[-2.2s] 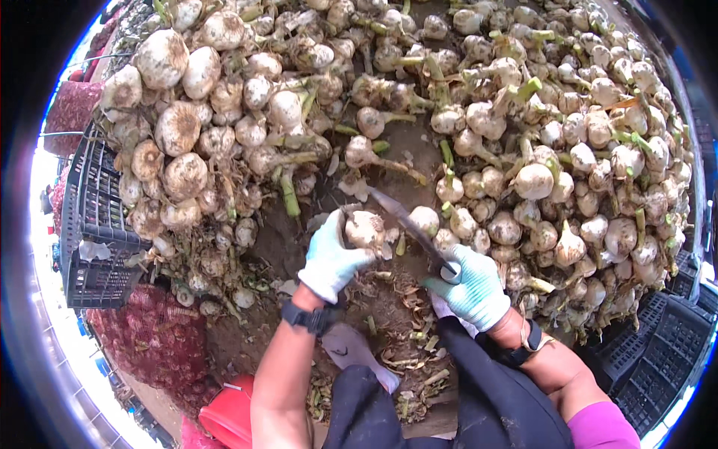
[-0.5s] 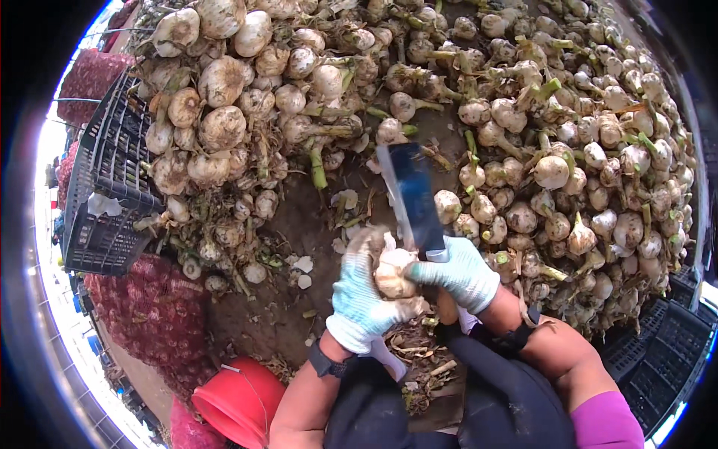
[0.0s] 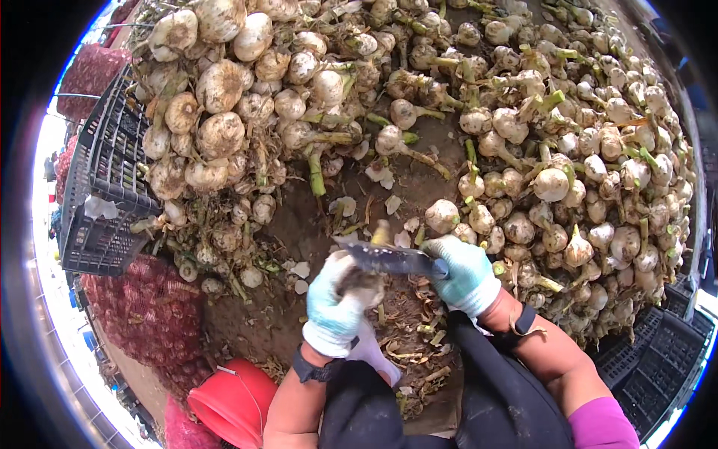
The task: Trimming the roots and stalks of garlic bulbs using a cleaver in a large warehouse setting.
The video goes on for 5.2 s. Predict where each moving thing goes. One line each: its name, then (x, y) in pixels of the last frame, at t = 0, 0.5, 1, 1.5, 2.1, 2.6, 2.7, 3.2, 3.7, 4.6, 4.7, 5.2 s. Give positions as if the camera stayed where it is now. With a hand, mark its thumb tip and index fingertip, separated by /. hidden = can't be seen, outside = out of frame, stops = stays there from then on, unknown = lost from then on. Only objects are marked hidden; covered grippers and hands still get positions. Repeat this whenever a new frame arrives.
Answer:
steel cleaver: (390, 259) (487, 179) (472, 184) (495, 191) (382, 298) (424, 201) (434, 189) (394, 251) (491, 167) (461, 166) (421, 231) (372, 314)
garlic bulb: (389, 139) (392, 140) (408, 178) (442, 189) (395, 260) (413, 327) (381, 292) (372, 288) (464, 215) hidden hidden hidden
garlic bulb: (403, 112) (403, 112) (403, 112) (403, 112) (403, 112) (403, 112) (403, 112) (403, 112) (403, 112) (414, 176) (410, 207) (379, 272)
left hand: (369, 287)/(364, 258) (424, 152)/(377, 136) (380, 193)/(375, 175) (425, 201)/(422, 189) (404, 266)/(395, 237) (395, 286)/(405, 279) (394, 301)/(389, 267) (380, 277)/(378, 260) (451, 205)/(428, 158) (427, 190)/(403, 155) (427, 230)/(403, 189) (404, 284)/(378, 252)
right hand: (430, 269)/(428, 253) (461, 234)/(468, 226) (463, 238)/(476, 226) (476, 246)/(487, 237) (450, 288)/(446, 270) (446, 246)/(449, 231) (426, 251)/(432, 239) (411, 287)/(408, 256) (469, 225)/(476, 214) (479, 231)/(488, 211) (472, 245)/(478, 225) (430, 287)/(424, 275)

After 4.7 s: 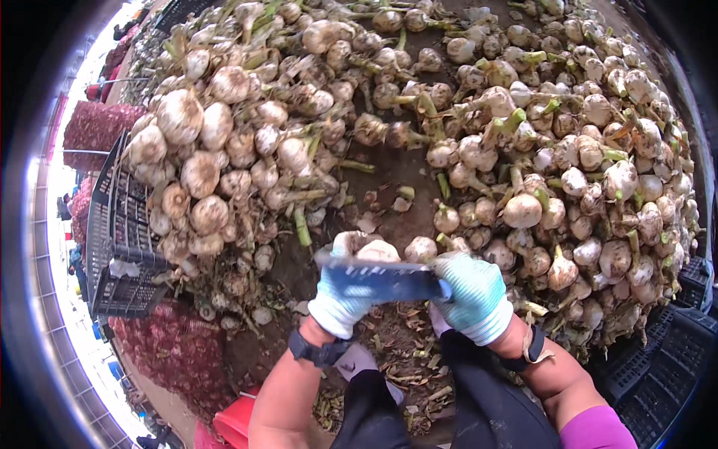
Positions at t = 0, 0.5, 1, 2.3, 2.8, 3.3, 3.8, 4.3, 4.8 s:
steel cleaver: (381, 281) (352, 349) (336, 358) (366, 302) (510, 190) (498, 194) (361, 305) (354, 283) (357, 340)
garlic bulb: (377, 256) (352, 316) (347, 323) (350, 318) (652, 150) hidden hidden hidden hidden
garlic bulb: (398, 135) (398, 135) (398, 135) (398, 135) (383, 192) (365, 262) (347, 333) (346, 330) (356, 317)
garlic bulb: (442, 154) (442, 154) (442, 154) (442, 154) (442, 154) (427, 197) (410, 226) stops
left hand: (393, 276)/(370, 239) (371, 326)/(353, 297) (344, 324)/(340, 300) (356, 312)/(352, 300) (412, 170)/(411, 134) (390, 228)/(383, 212) (361, 333)/(357, 312) (359, 359)/(333, 308) (362, 336)/(351, 297)
right hand: (433, 288)/(435, 270) (402, 324)/(393, 315) (390, 338)/(383, 331) (414, 298)/(405, 282) (472, 241)/(480, 233) (461, 250)/(471, 241) (399, 323)/(402, 306) (367, 334)/(378, 317) (398, 335)/(392, 318)

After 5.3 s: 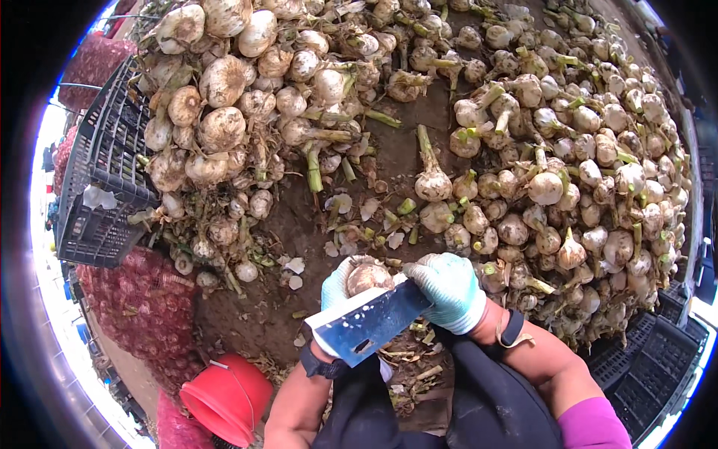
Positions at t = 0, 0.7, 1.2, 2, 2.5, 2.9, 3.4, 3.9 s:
steel cleaver: (368, 320) (395, 228) (478, 177) (393, 277) (364, 323) (457, 192) (384, 242) (495, 171)
garlic bulb: (369, 281) (369, 294) (456, 249) hidden hidden hidden hidden hidden
garlic bulb: (433, 185) (433, 185) (433, 185) (403, 233) (367, 277) (375, 287) (379, 294) (648, 180)
left hand: (392, 291)/(382, 266) (367, 282)/(368, 264) (391, 236)/(395, 194) (407, 234)/(395, 210) (371, 280)/(365, 259) (400, 325)/(370, 258) (386, 286)/(381, 264) (438, 107)/(444, 119)
right hand: (422, 283)/(411, 265) (396, 290)/(400, 258) (460, 235)/(466, 227) (458, 275)/(453, 254) (418, 297)/(410, 276) (428, 263)/(434, 250) (413, 280)/(419, 255) (472, 224)/(474, 213)

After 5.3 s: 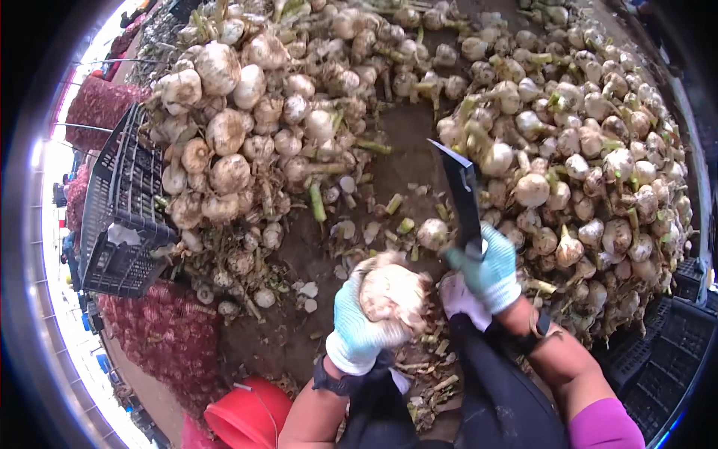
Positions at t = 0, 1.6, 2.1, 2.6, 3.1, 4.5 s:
steel cleaver: (461, 199) (504, 159) (384, 292) (424, 189) (393, 248) (402, 228)
garlic bulb: (405, 83) (403, 129) (394, 241) (401, 264) (376, 258) hidden
garlic bulb: (430, 84) (430, 84) (430, 84) (430, 84) (430, 84) (373, 214)
left hand: (419, 321)/(396, 263) (400, 134)/(398, 115) (417, 246)/(398, 215) (422, 294)/(396, 227) (383, 246)/(385, 229) (390, 254)/(378, 203)
right hand: (450, 244)/(457, 241) (489, 206)/(498, 199) (443, 265)/(441, 247) (419, 255)/(423, 244) (439, 246)/(439, 225) (442, 258)/(447, 239)

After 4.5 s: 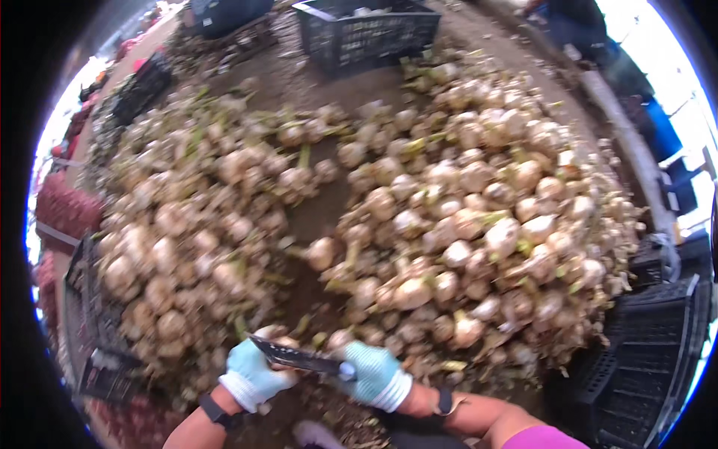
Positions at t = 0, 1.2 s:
steel cleaver: (297, 357) (311, 350)
garlic bulb: (278, 346) (292, 421)
left hand: (296, 375)/(280, 336) (305, 437)/(291, 402)
right hand: (335, 373)/(334, 360) (317, 397)/(322, 387)

